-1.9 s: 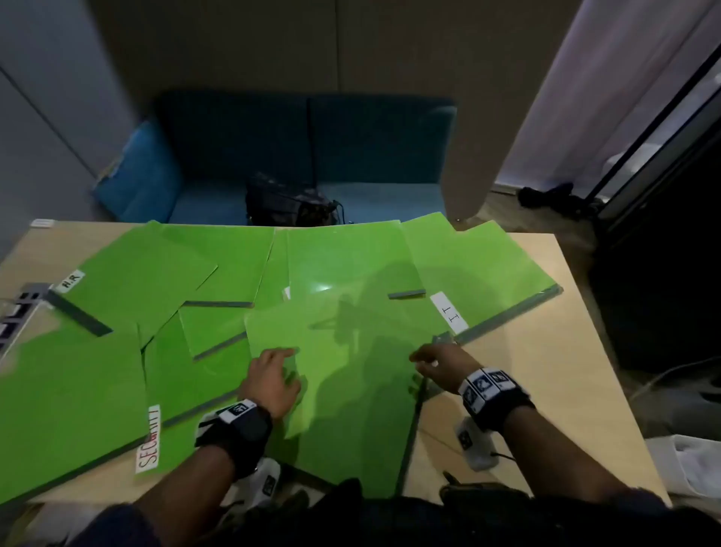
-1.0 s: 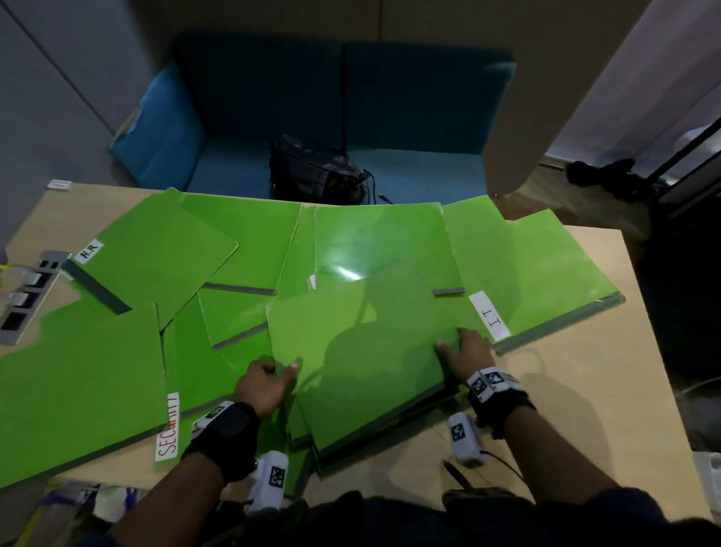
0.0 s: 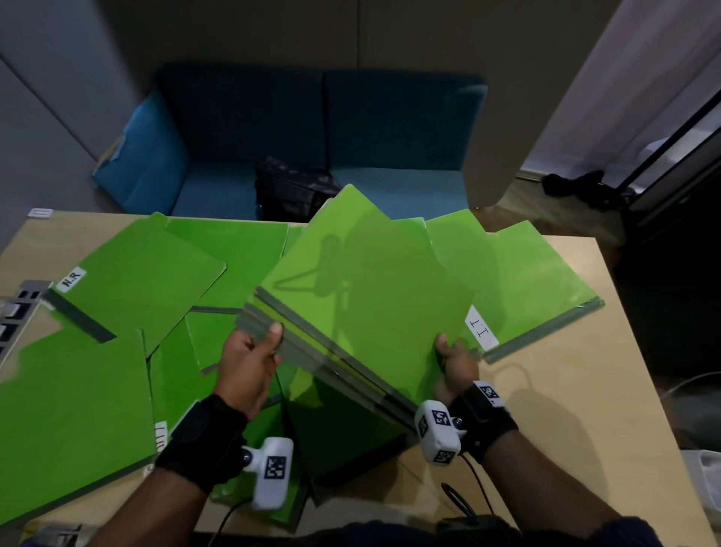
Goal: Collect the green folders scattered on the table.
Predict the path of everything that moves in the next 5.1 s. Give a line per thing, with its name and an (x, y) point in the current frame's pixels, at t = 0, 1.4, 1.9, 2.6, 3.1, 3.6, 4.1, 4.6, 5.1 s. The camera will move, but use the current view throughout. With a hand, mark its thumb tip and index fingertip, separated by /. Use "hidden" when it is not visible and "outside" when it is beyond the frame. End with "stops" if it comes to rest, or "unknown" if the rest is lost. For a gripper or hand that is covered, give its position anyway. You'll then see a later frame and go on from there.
stack of green folders: (358, 305) (262, 363) (209, 392) (214, 396) (180, 416) (172, 394) (239, 354) (285, 347) (267, 366)
plain green folder: hidden (368, 348) (400, 320) (397, 362) (366, 398) (383, 380) (345, 312) (295, 335) (270, 363)
plain green folder: (349, 429) (349, 429) (349, 429) (349, 429) (352, 413) (369, 398) (316, 331) hidden hidden
green folder with black SECURITY label: (289, 304) (289, 304) (289, 304) (289, 304) (289, 304) (289, 304) (289, 304) (289, 304) (337, 294)
left hand: (278, 322)/(274, 324) (226, 359)/(217, 353) (160, 390)/(153, 399) (159, 404)/(143, 422) (121, 424)/(106, 440) (102, 405)/(88, 401) (230, 327)/(211, 314) (251, 321)/(226, 314) (217, 351)/(190, 345)
right hand: (438, 330)/(438, 338) (389, 331)/(394, 311) (401, 366)/(410, 359) (429, 351)/(456, 313) (345, 347)/(351, 316) (379, 348)/(395, 307) (386, 288)/(411, 269) (351, 299)/(359, 279) (366, 315)/(366, 266)

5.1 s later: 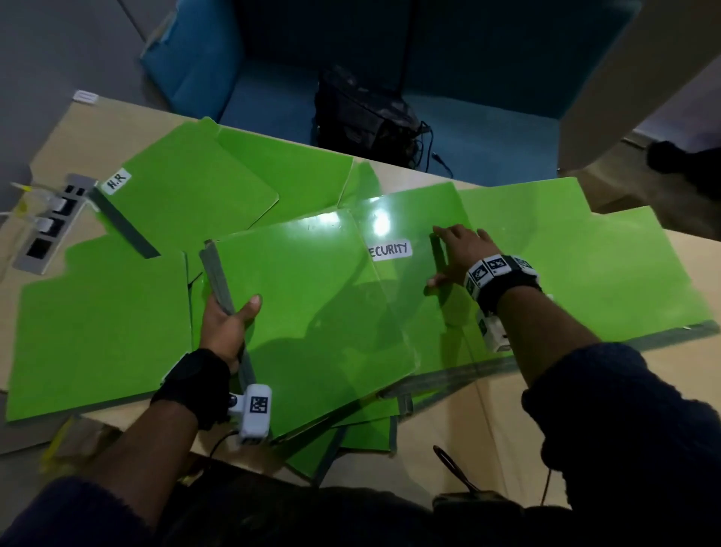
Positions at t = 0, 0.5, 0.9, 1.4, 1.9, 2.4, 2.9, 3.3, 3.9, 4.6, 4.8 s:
stack of green folders: (310, 321) (339, 299) (380, 305) (381, 306) (385, 308) (347, 331) (320, 323) (317, 320) (342, 302) (354, 303) (344, 300)
plain green folder: (313, 319) (341, 297) (383, 303) (383, 304) (387, 306) (347, 325) hidden hidden hidden hidden hidden
green folder with black SECURITY label: (445, 305) (593, 324) (662, 299) (649, 285) (671, 317) (623, 323) (322, 304) (311, 290) (345, 263) (364, 260) (358, 273)
green folder with IT label: (625, 282) (625, 282) (670, 228) (670, 261) (699, 269) (452, 292) hidden hidden hidden hidden hidden
plain green folder: (411, 209) (411, 209) (411, 209) (411, 209) (411, 209) (411, 209) (411, 209) (412, 235) (465, 230) (494, 242) (529, 221)
plain green folder: (524, 220) (524, 220) (524, 220) (524, 220) (524, 220) (524, 220) (524, 220) (524, 220) (524, 220) (524, 220) (621, 295)
left hand: (261, 297)/(233, 283) (292, 277)/(267, 265) (348, 277)/(315, 263) (344, 284)/(311, 273) (343, 280)/(309, 268) (326, 284)/(300, 265) (280, 290)/(262, 299) (266, 294)/(246, 307) (296, 278)/(271, 290) (306, 274)/(286, 284) (301, 272)/(277, 284)
right hand: (427, 288)/(437, 229) (528, 250)/(542, 240) (563, 275)/(577, 234) (554, 289)/(549, 233) (561, 299)/(560, 254) (506, 208)/(514, 199) (359, 244)/(379, 227) (404, 217)/(413, 171) (469, 195)/(467, 183) (495, 229)/(519, 207) (552, 202)/(574, 187)

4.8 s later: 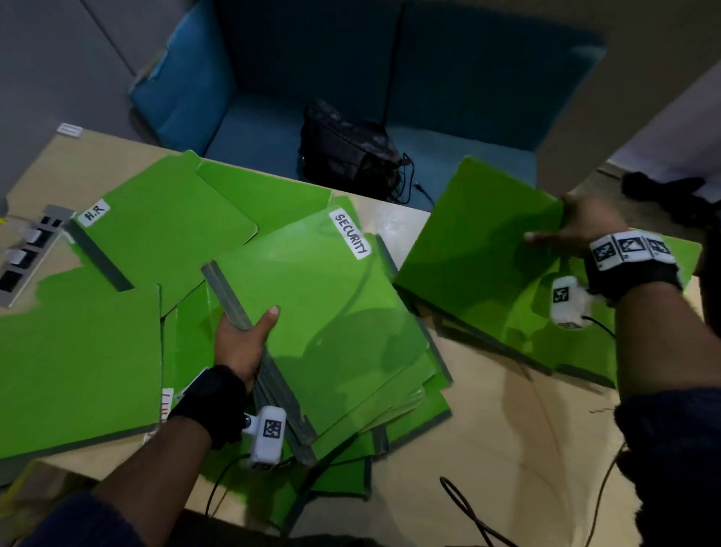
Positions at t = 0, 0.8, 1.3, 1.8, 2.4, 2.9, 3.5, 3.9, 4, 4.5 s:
stack of green folders: (319, 333) (314, 374) (296, 384) (248, 357) (241, 363) (239, 363) (250, 369) (267, 375) (269, 374) (273, 371)
plain green folder: (490, 259) (337, 309) (308, 369) (260, 347) (254, 354) (251, 354) (259, 352) (273, 356) stops
plain green folder: (586, 327) (317, 519) hidden hidden hidden hidden hidden hidden hidden hidden
green folder with H.R label inside: (341, 219) (341, 219) (341, 219) (348, 252) (353, 260) (373, 268) (490, 296) (499, 361) (512, 352) (476, 398)
left hand: (275, 306)/(251, 318) (270, 343)/(253, 334) (226, 340)/(234, 338) (198, 339)/(184, 338) (187, 351)/(176, 359) (187, 351)/(166, 366) (207, 354)/(190, 362) (226, 357)/(203, 346) (228, 357)/(203, 351) (231, 357)/(206, 358)
right hand: (517, 237)/(538, 222) (384, 311)/(407, 285) (358, 343)/(382, 301) (379, 290)/(393, 285) (381, 294)/(401, 284) (415, 309)/(435, 294) (592, 291)/(601, 255) (620, 371)/(630, 359) (665, 356)/(664, 350) (531, 311)/(541, 304)

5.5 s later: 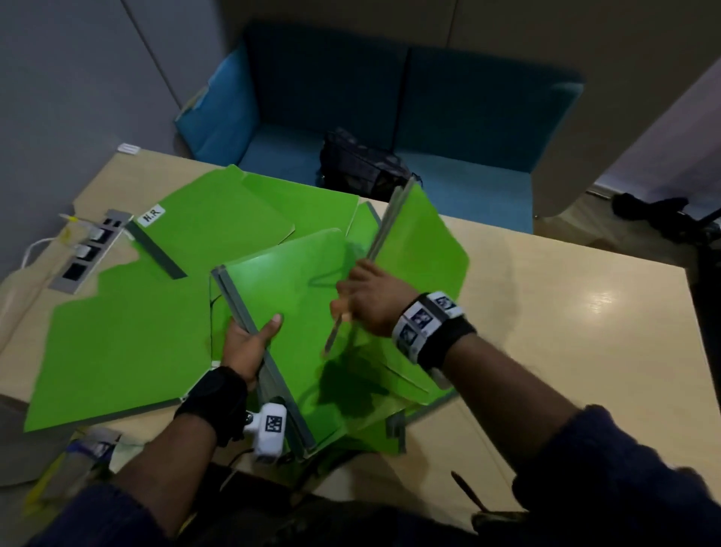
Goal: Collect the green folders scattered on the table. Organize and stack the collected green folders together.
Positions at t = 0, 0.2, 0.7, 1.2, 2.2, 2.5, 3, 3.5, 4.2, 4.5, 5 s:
stack of green folders: (304, 333) (281, 335) (281, 335) (291, 358) (352, 334) (376, 334) (357, 292) (331, 305) (359, 296) (372, 294) (373, 299)
plain green folder: (304, 321) (273, 302) (270, 302) (256, 305) hidden hidden hidden hidden hidden hidden hidden
green folder with H.R label inside: (411, 271) (366, 323) (371, 328) (352, 315) (358, 328) (378, 329) (361, 284) (331, 297) (359, 288) (373, 289) (375, 292)
plain green folder: (126, 352) (126, 352) (126, 352) (126, 352) (126, 352) (126, 352) (120, 346) (137, 357) (189, 232) (228, 253) (235, 252)
left hand: (279, 314)/(265, 321) (277, 316)/(265, 331) (291, 330)/(268, 317) (282, 339)/(268, 322) (315, 310)/(279, 287) (325, 296)/(314, 280) (167, 343)/(134, 344) (139, 386)/(112, 434) (138, 248)/(124, 247) (182, 260)/(166, 268) (220, 266)/(184, 279)
right hand: (353, 314)/(347, 318) (305, 385)/(297, 383) (400, 320)/(432, 317) (391, 304)/(415, 284) (401, 314)/(406, 305) (422, 327)/(428, 312) (397, 295)/(400, 281) (353, 289)/(368, 281) (389, 279)/(390, 272) (401, 279)/(405, 274) (406, 283)/(411, 280)

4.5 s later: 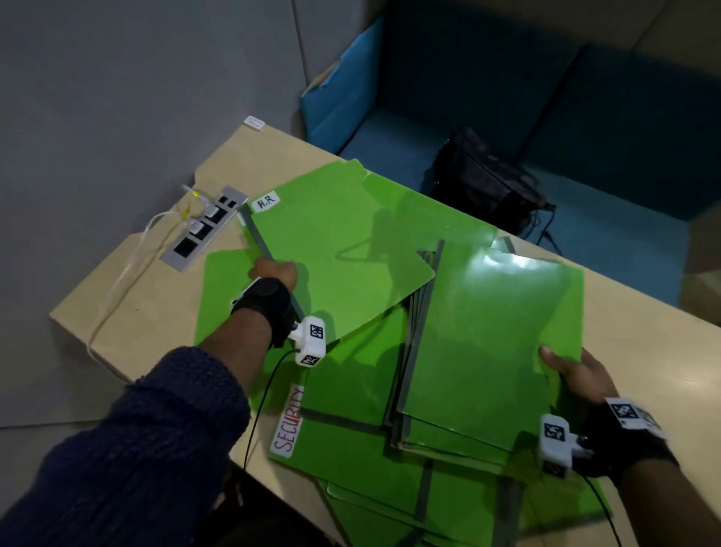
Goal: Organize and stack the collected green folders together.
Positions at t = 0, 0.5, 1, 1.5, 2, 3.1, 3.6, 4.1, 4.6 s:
stack of green folders: (493, 355) (490, 358) (489, 356) (488, 356) (507, 404) (478, 381) (479, 377) (478, 385) (477, 384)
green folder with H.R label inside: (496, 350) (494, 350) (492, 349) (491, 349) (551, 346) hidden hidden hidden hidden
plain green folder: (338, 265) (347, 264) (350, 268) (346, 250) (467, 292) hidden hidden hidden hidden
green folder with black H.R label: (327, 220) (327, 220) (334, 225) (335, 239) (453, 272) (478, 381) (478, 381) (477, 387) (476, 386)
plain green folder: (434, 223) (434, 223) (434, 223) (434, 223) (434, 223) (398, 237) (366, 233) (318, 225) (335, 231)
left hand: (290, 263)/(270, 265) (326, 277)/(284, 279) (326, 264)/(305, 275) (311, 244)/(280, 251) (401, 261)/(399, 240) (344, 256)/(305, 261) (302, 236)/(274, 236) (264, 271)/(260, 277) (293, 280)/(290, 290)
right hand: (541, 352)/(541, 342) (543, 355)/(544, 349) (536, 350)/(540, 352) (536, 349)/(540, 350) (547, 358)/(544, 358) (546, 352)/(547, 355) (550, 348)/(540, 357) (547, 354)/(546, 360) (545, 356)/(544, 361)

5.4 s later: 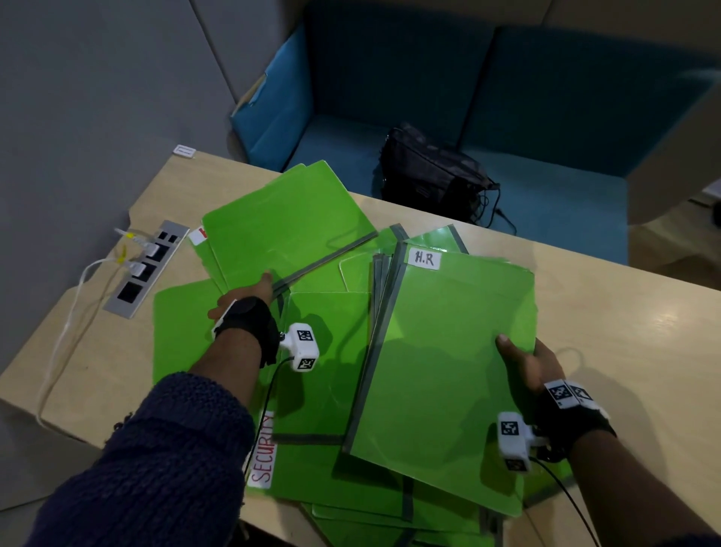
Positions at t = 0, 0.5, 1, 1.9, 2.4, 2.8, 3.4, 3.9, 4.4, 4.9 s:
stack of green folders: (443, 372) (443, 368) (442, 373) (446, 374) (466, 383) (558, 411) (610, 465) (608, 465) (615, 474) (573, 433)
green folder with black H.R label: (443, 374) (443, 371) (442, 373) (515, 303) (502, 274) (620, 315) (673, 370) (670, 376) (681, 385) (646, 329)
plain green folder: (290, 228) (290, 232) (200, 148) (424, 367) (456, 382) (557, 413) (604, 465) (600, 462) (604, 467) (561, 423)
green folder with red HR label: (214, 250) (219, 253) (183, 109) (456, 399) hidden hidden hidden hidden hidden hidden
plain green folder: (321, 363) (321, 363) (321, 363) hidden hidden (372, 363) (391, 393) (364, 413) (360, 426) (355, 412)
green folder with red SECURITY label: (327, 474) (327, 474) (327, 474) (327, 474) (327, 474) (327, 474) (335, 467) (344, 475) (328, 482) (322, 482)
left hand: (273, 274)/(244, 308) (281, 289)/(272, 308) (143, 144)/(145, 146) (389, 299)/(363, 285) (414, 313)/(391, 283) (360, 365)/(358, 321) (412, 494)/(433, 413) (422, 449)/(412, 386) (389, 452)/(429, 408) (366, 444)/(401, 436)
right hand: (500, 330)/(506, 336) (500, 333)/(504, 336) (503, 332)/(502, 335) (512, 344)/(509, 342) (514, 361)/(522, 345) (631, 419)/(623, 404) (696, 481)/(693, 467) (684, 485)/(683, 474) (694, 488)/(687, 472) (664, 454)/(648, 430)

